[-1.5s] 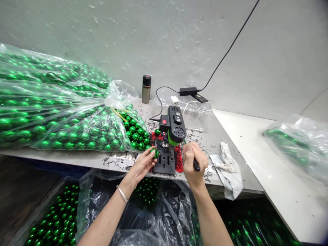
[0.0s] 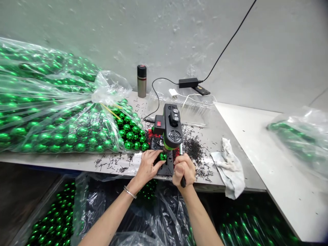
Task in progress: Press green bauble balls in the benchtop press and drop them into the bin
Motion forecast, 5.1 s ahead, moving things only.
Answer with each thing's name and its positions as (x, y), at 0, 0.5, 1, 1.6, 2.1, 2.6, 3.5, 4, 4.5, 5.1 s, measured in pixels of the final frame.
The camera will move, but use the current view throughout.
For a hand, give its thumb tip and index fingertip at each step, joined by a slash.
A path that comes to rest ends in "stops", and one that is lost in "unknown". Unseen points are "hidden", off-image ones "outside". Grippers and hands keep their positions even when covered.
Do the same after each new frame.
press lever with black handle: (182, 176) (182, 177) (181, 177) (191, 176) (191, 177) (192, 176) (193, 177) (183, 177) (178, 175) (188, 177)
green bauble ball: (145, 147) (145, 147) (145, 147) (145, 147) (148, 150) (150, 154) (163, 155) (163, 156) (164, 155) (150, 203)
left hand: (164, 160)/(165, 152) (164, 160)/(165, 153) (164, 159)/(165, 152) (149, 167)/(150, 153) (146, 150)/(150, 142) (150, 152)/(151, 147) (164, 158)/(163, 151) (165, 159)/(164, 152) (165, 159)/(164, 152) (151, 191)/(155, 179)
right hand: (179, 166)/(175, 173) (179, 167)/(173, 173) (178, 165)/(174, 172) (184, 157)/(181, 171) (183, 156)/(178, 167) (184, 155)/(180, 169) (184, 157)/(179, 168) (180, 165)/(174, 172) (175, 165)/(171, 172) (184, 159)/(182, 173)

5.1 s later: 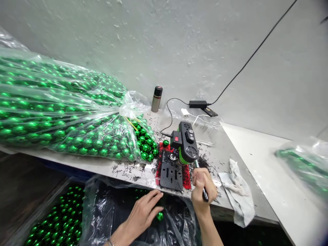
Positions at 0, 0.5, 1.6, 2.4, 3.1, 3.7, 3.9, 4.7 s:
press lever with black handle: (203, 192) (205, 191) (209, 179) stops
green bauble ball: (166, 143) (167, 142) (166, 187) hidden hidden hidden hidden hidden
left hand: (161, 204)/(165, 192) (166, 145)/(164, 143) (163, 190)/(165, 182) (141, 182)/(142, 177) (149, 157)/(150, 153) (147, 159)/(151, 154) (151, 167)/(157, 159) (159, 164)/(155, 157)

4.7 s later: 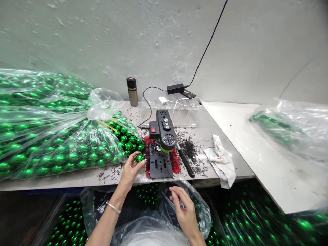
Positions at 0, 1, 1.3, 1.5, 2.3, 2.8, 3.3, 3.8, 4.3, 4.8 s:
press lever with black handle: (187, 165) (187, 165) (187, 165) (187, 165) (187, 165) (187, 165) (187, 165) (187, 165) (187, 165) (179, 176)
green bauble ball: (140, 159) (138, 173) (190, 189) hidden hidden hidden hidden hidden hidden hidden
green bauble ball: hidden hidden hidden hidden (141, 150) (151, 165) (153, 163) (158, 160) (161, 161) (162, 161)
left hand: (145, 160)/(141, 153) (141, 168)/(149, 169) (180, 193)/(190, 192) (165, 179)/(167, 171) (141, 155)/(143, 147) (151, 163)/(152, 163) (153, 163)/(151, 162) (159, 163)/(157, 156) (162, 163)/(160, 156) (162, 163)/(161, 156)
right hand: (173, 194)/(168, 191) (143, 179)/(142, 165) (192, 193)/(191, 180) unknown

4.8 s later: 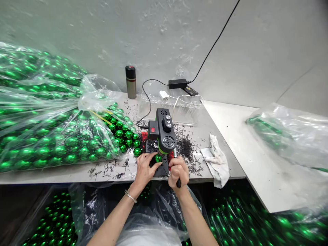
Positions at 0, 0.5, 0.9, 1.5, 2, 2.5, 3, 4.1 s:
press lever with black handle: (177, 178) (176, 178) (181, 177) (185, 174) (186, 174) (190, 170) (188, 172) (172, 177)
green bauble ball: (137, 152) (137, 152) (137, 152) (137, 152) (141, 158) (152, 158) (157, 159) (158, 158)
left hand: (159, 160)/(157, 154) (159, 160)/(157, 154) (159, 159)/(157, 153) (140, 156)/(137, 149) (140, 157)/(140, 150) (154, 160)/(152, 153) (158, 159)/(157, 153) (160, 161)/(158, 153)
right hand: (175, 170)/(170, 174) (174, 171)/(168, 173) (178, 166)/(173, 174) (181, 159)/(174, 169) (181, 159)/(174, 170) (183, 153)/(180, 168) (182, 156)/(176, 168) (169, 171)/(166, 173)

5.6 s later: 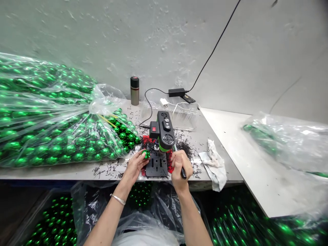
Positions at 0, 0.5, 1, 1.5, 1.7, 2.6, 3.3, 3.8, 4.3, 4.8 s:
press lever with black handle: (182, 170) (183, 169) (182, 171) (178, 175) (175, 177) (183, 171) (182, 171) (182, 171) (182, 173) (180, 174)
green bauble ball: (147, 154) (155, 158) (157, 160) (158, 160) (158, 161) (158, 160) hidden hidden hidden hidden
green bauble ball: hidden hidden hidden hidden hidden hidden hidden (142, 149) (154, 156) (158, 158)
left hand: (145, 152)/(146, 150) (156, 160)/(155, 153) (158, 161)/(157, 156) (159, 162)/(158, 156) (159, 162)/(158, 156) (159, 162)/(158, 156) (136, 143)/(135, 143) (145, 148)/(143, 145) (155, 158)/(154, 153) (159, 162)/(158, 156)
right hand: (178, 157)/(172, 168) (178, 156)/(172, 165) (178, 158)/(172, 168) (175, 166)/(169, 172) (174, 169)/(168, 173) (179, 159)/(173, 169) (178, 158)/(172, 168) (178, 159)/(172, 169) (177, 159)/(172, 170) (176, 163)/(171, 171)

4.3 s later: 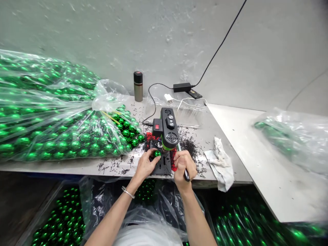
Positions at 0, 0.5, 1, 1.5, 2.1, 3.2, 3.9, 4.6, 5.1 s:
press lever with black handle: (186, 173) (183, 174) (178, 176) (190, 173) (187, 172) (185, 172) (181, 174) (172, 174) (187, 171)
green bauble ball: (157, 154) (161, 156) (161, 155) (161, 156) (124, 206) hidden hidden hidden hidden
green bauble ball: hidden hidden hidden hidden hidden (157, 156) (161, 158) (161, 158) (152, 180)
left hand: (158, 156)/(157, 150) (162, 159)/(161, 153) (162, 160)/(161, 153) (161, 159)/(160, 153) (142, 139)/(142, 137) (158, 157)/(156, 151) (163, 159)/(162, 153) (163, 159)/(162, 153) (150, 167)/(146, 154)
right hand: (181, 158)/(175, 169) (179, 162)/(174, 170) (178, 168)/(171, 171) (182, 158)/(177, 168) (181, 156)/(177, 168) (181, 157)/(175, 168) (178, 164)/(173, 171) (172, 167)/(169, 170) (184, 154)/(176, 164)

